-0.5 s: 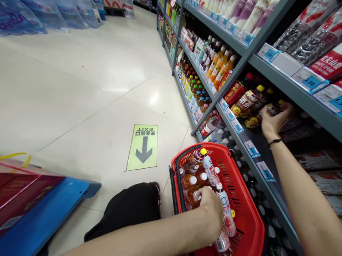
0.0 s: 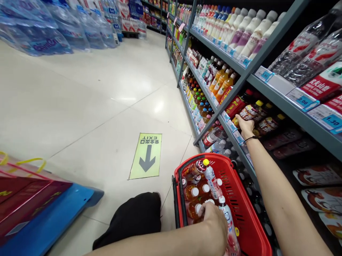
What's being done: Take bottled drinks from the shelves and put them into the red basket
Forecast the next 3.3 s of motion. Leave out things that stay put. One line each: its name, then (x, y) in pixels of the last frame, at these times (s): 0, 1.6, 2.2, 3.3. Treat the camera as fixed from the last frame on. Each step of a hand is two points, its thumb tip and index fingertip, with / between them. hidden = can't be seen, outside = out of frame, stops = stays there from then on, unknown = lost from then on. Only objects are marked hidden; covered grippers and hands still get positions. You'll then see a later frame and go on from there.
yellow-capped iced tea bottle: hidden (287, 240) (296, 255) (283, 239)
left hand: (215, 248)/(217, 230) (305, 235)/(284, 213) outside/(296, 229) (273, 191)/(271, 204)

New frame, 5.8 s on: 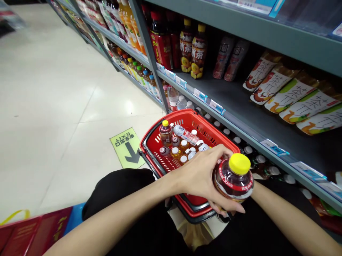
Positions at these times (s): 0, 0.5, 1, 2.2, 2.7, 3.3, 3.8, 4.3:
yellow-capped iced tea bottle: (234, 181) (234, 183) (202, 146) (176, 138) (177, 138) (178, 138) (179, 138) (182, 137)
left hand: (244, 217)/(233, 163) (243, 216)/(234, 164) (207, 152)/(200, 131) (180, 133)/(165, 117) (179, 132)/(161, 122) unknown

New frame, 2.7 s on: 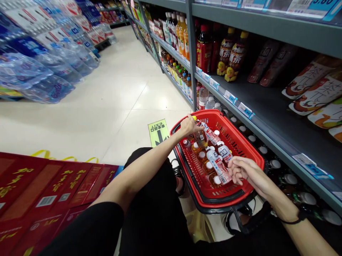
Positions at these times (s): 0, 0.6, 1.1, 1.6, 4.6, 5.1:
right hand: (231, 160)/(230, 169) (231, 158)/(228, 169) (243, 147)/(234, 162) (248, 146)/(237, 163) (207, 66)/(219, 56) unknown

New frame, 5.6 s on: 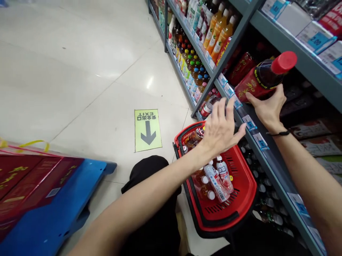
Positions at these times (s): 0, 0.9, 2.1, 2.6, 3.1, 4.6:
red-capped herbal tea bottle with red label: (261, 80) (296, 197) (297, 205) (302, 200) (297, 215) (283, 199)
left hand: (241, 127)/(229, 104) (279, 172)/(266, 166) (284, 209)/(287, 187) (273, 176)/(269, 171) (284, 200)/(289, 197) (274, 184)/(263, 174)
right hand: (246, 96)/(263, 87) (264, 177)/(242, 170) (259, 183)/(243, 177) (246, 196)/(247, 178) (238, 219)/(240, 195) (232, 192)/(236, 173)

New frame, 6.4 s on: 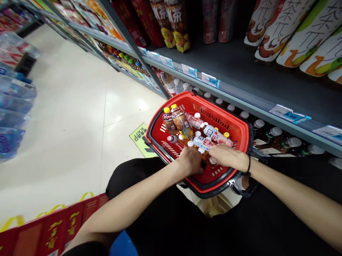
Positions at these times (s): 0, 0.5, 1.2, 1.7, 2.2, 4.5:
red-capped herbal tea bottle with red label: (194, 162) (190, 160) (187, 158) (188, 140) (190, 105) (169, 103)
right hand: (212, 157)/(212, 157) (209, 168)/(200, 149) (193, 170)/(197, 154) (193, 154)/(199, 136) (213, 144)/(212, 137) (194, 121)/(198, 126)

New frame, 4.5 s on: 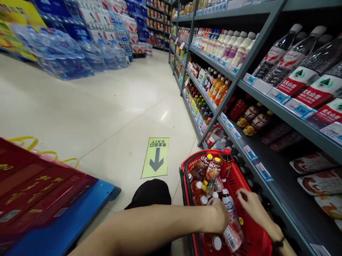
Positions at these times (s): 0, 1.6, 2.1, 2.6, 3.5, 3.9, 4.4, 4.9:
red-capped herbal tea bottle with red label: (238, 108) (234, 109) (234, 109) (231, 108) (257, 157) (255, 191) (252, 211) (251, 211)
right hand: (238, 191)/(235, 196) (239, 98)/(243, 97) (232, 99)/(237, 94) (231, 101)/(235, 97) (300, 155)/(297, 129) (278, 204)/(249, 193) (257, 227)/(251, 210) (253, 228)/(249, 215)

